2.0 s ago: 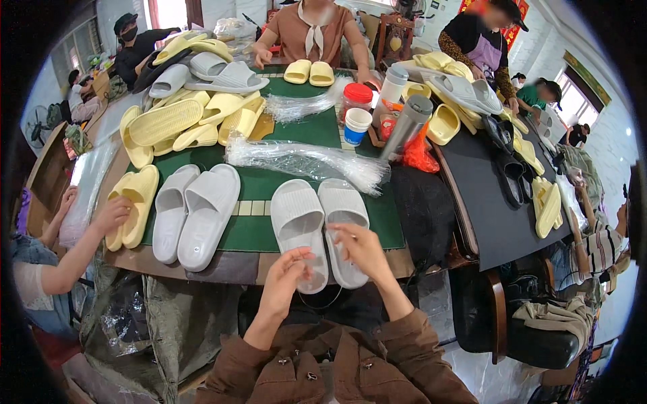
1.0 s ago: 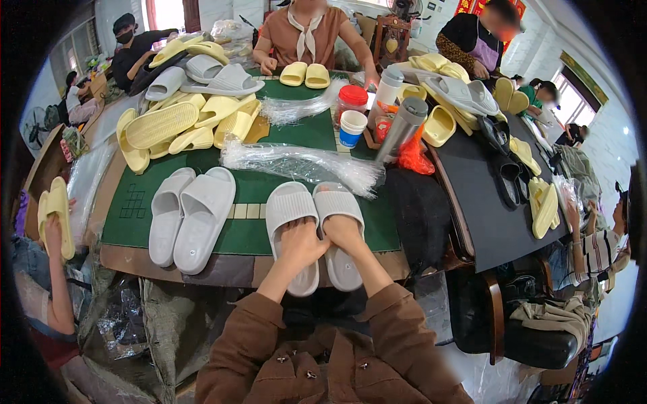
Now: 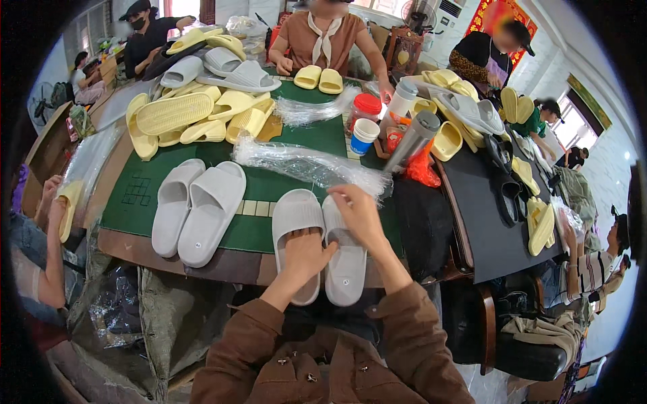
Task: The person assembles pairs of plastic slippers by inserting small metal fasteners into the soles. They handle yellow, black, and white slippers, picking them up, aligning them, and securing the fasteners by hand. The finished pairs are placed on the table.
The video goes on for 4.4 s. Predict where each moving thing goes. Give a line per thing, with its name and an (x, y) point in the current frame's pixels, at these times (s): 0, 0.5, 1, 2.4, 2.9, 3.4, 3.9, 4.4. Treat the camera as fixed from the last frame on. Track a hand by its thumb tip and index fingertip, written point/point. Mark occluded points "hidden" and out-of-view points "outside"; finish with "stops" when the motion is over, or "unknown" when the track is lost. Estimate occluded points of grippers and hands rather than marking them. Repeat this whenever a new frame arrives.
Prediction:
black slipper: (505, 197) (505, 197) (505, 197) (500, 211) (487, 233) (501, 231) (466, 231) (469, 232)
black slipper: (519, 197) (519, 197) (519, 197) (519, 197) (519, 197) (518, 224) (497, 227) (489, 214)
left hand: (335, 244)/(315, 232) (334, 245)/(313, 230) (330, 243)/(310, 231) (324, 244)/(306, 233) stops
right hand: (337, 197)/(334, 188) (335, 185)/(326, 180) (352, 179)/(347, 179) (499, 241)/(503, 235) (492, 271)/(502, 258) (507, 224)/(517, 218) (485, 222)/(491, 217) (485, 225)/(489, 222)

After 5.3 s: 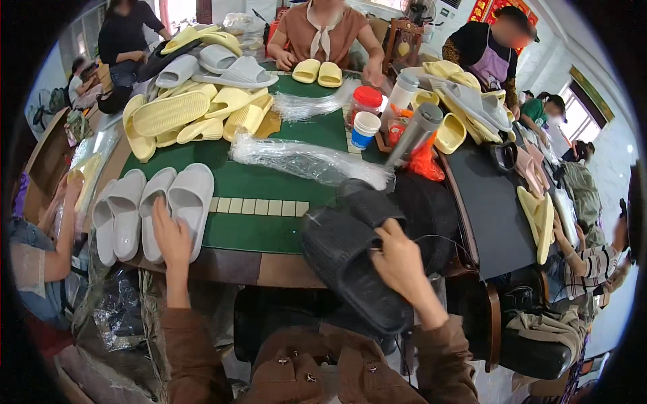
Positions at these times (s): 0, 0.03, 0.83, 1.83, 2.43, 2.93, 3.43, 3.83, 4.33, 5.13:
black slipper: (349, 265) (339, 263) (291, 237) (304, 240) (306, 244) (307, 243) (305, 242) (305, 242) (305, 242) (301, 236)
black slipper: (374, 212) (363, 213) (347, 228) (347, 228) (348, 239) stops
thin clear plastic tie: hidden hidden hidden (360, 186) (344, 191) (325, 186) (294, 274) (283, 308) (311, 303) (324, 287)
left hand: (178, 215)/(165, 199) (184, 217)/(171, 200) (272, 223)/(272, 198) (291, 236)/(284, 205) (290, 236)/(284, 211) (286, 240)/(287, 211) (287, 242)/(301, 229) (288, 239)/(302, 235) (293, 287)/(307, 282) (340, 274)/(312, 233)
right hand: (370, 248)/(375, 232) (362, 244)/(367, 230) (388, 199)/(366, 179) (374, 188)/(371, 192) (364, 209)/(389, 194) (380, 196)/(375, 188) (302, 311)/(274, 297) (304, 352)/(269, 339) (363, 257)/(353, 252) (336, 244)/(341, 233)

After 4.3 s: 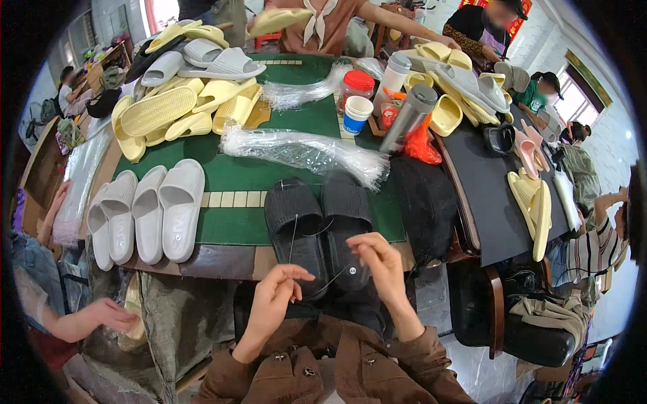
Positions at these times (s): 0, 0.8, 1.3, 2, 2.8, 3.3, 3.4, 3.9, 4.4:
thin clear plastic tie: (308, 296) (322, 278) (324, 247) (327, 214) (323, 212) (327, 213) (322, 211) stops
left hand: (290, 279)/(304, 273) (338, 264)/(307, 222) (332, 242)/(313, 218) (328, 228)/(313, 225) (331, 230)/(314, 224) (322, 211)/(316, 202) (311, 185)/(307, 176) (314, 174)/(311, 175) (313, 174)/(312, 178)
right hand: (361, 246)/(350, 241) (332, 233)/(338, 221) (326, 226)/(333, 217) (337, 161)/(340, 159) (306, 167)/(304, 171) (328, 164)/(324, 167) (325, 165)/(321, 167) (322, 170)/(320, 169) (325, 171)/(318, 164)

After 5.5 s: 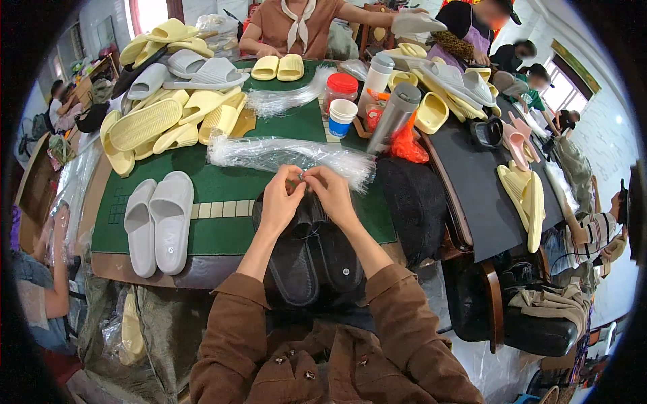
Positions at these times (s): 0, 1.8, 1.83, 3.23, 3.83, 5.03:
black slipper: (291, 247) (291, 247) (291, 247) (288, 232) (271, 230) (141, 227)
black slipper: (337, 240) (337, 240) (337, 240) (340, 231) (322, 229) (176, 215)
yellow slipper: (535, 211) (535, 211) (535, 211) (496, 183) (506, 193) (527, 171)
yellow slipper: (515, 189) (515, 189) (515, 189) (470, 202) (470, 190) (464, 205)
left hand: (302, 182)/(298, 174) (294, 182)/(297, 179) (294, 182)/(297, 180) (322, 272)/(325, 242) (307, 252)/(305, 231) (211, 236)/(211, 221)
right hand: (308, 178)/(307, 176) (511, 200)/(507, 198) (519, 208)/(517, 206) (524, 216)/(517, 210) (519, 227)/(525, 219) (539, 245)/(543, 231)

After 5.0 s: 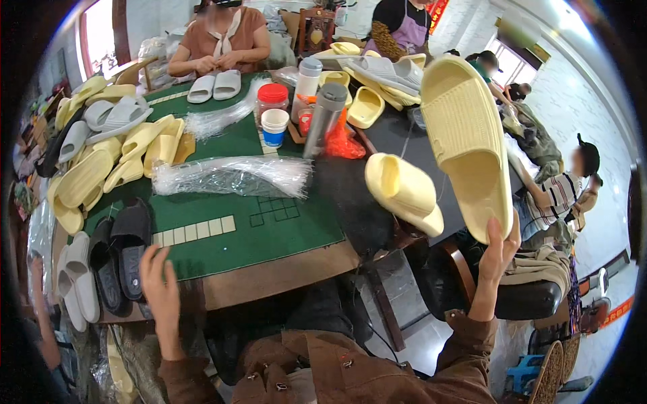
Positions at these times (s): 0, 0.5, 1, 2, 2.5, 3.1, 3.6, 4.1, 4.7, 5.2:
yellow slipper: (467, 146) (293, 185) (242, 257) (199, 280) (192, 267) (223, 255) (223, 255) (224, 255) (239, 258) (234, 258)
yellow slipper: (403, 193) (232, 251) (209, 247) (224, 237) (244, 250) (266, 245) (253, 251) stops
thin clear plastic tie: hidden hidden hidden hidden hidden hidden hidden hidden (280, 185) (249, 187)
left hand: (166, 263)/(165, 249) (213, 259)/(200, 239) (218, 265)/(187, 239) (195, 290)/(170, 268) (178, 271)/(161, 248) (212, 259)/(193, 234) (212, 259)/(195, 235) (211, 258)/(197, 235) (217, 254)/(209, 239) (203, 230)/(203, 210)
right hand: (493, 218)/(495, 203) (339, 241)/(337, 210) (274, 302)/(260, 285) (227, 276)/(222, 259) (260, 234)/(255, 209) (293, 238)/(291, 219) (321, 115)/(303, 107) (310, 162)/(307, 155) (301, 192)/(303, 192) (304, 190)/(305, 188)

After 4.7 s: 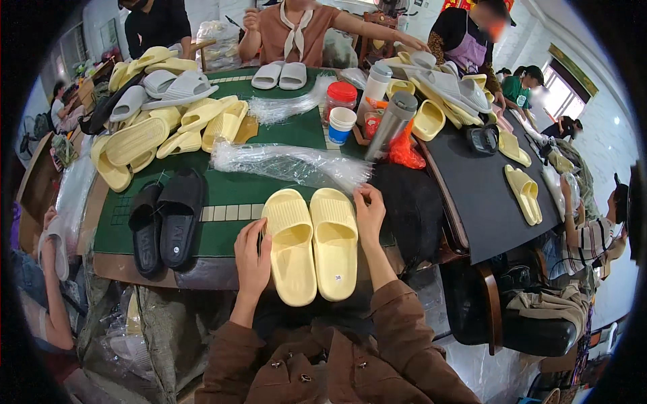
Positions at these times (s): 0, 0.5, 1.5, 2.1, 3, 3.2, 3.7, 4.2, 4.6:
thin clear plastic tie: (339, 182) (312, 177) (317, 243) (346, 267) (324, 311) (320, 331) (321, 290) (325, 285) (325, 275)
left hand: (267, 237)/(261, 221) (260, 211)/(264, 192) (290, 263)/(285, 247) (319, 294)/(324, 271) (264, 267)/(256, 243) (291, 276)/(292, 272) (325, 266)/(294, 226) (340, 268)/(304, 225) (335, 266)/(307, 227)
right hand: (357, 191)/(360, 192) (362, 190)/(363, 188) (352, 232)/(347, 224) (373, 231)/(366, 218) (385, 247)/(378, 242) (350, 260)/(344, 248) (325, 239)/(327, 235) (324, 232)/(324, 233) (321, 235)/(321, 225)

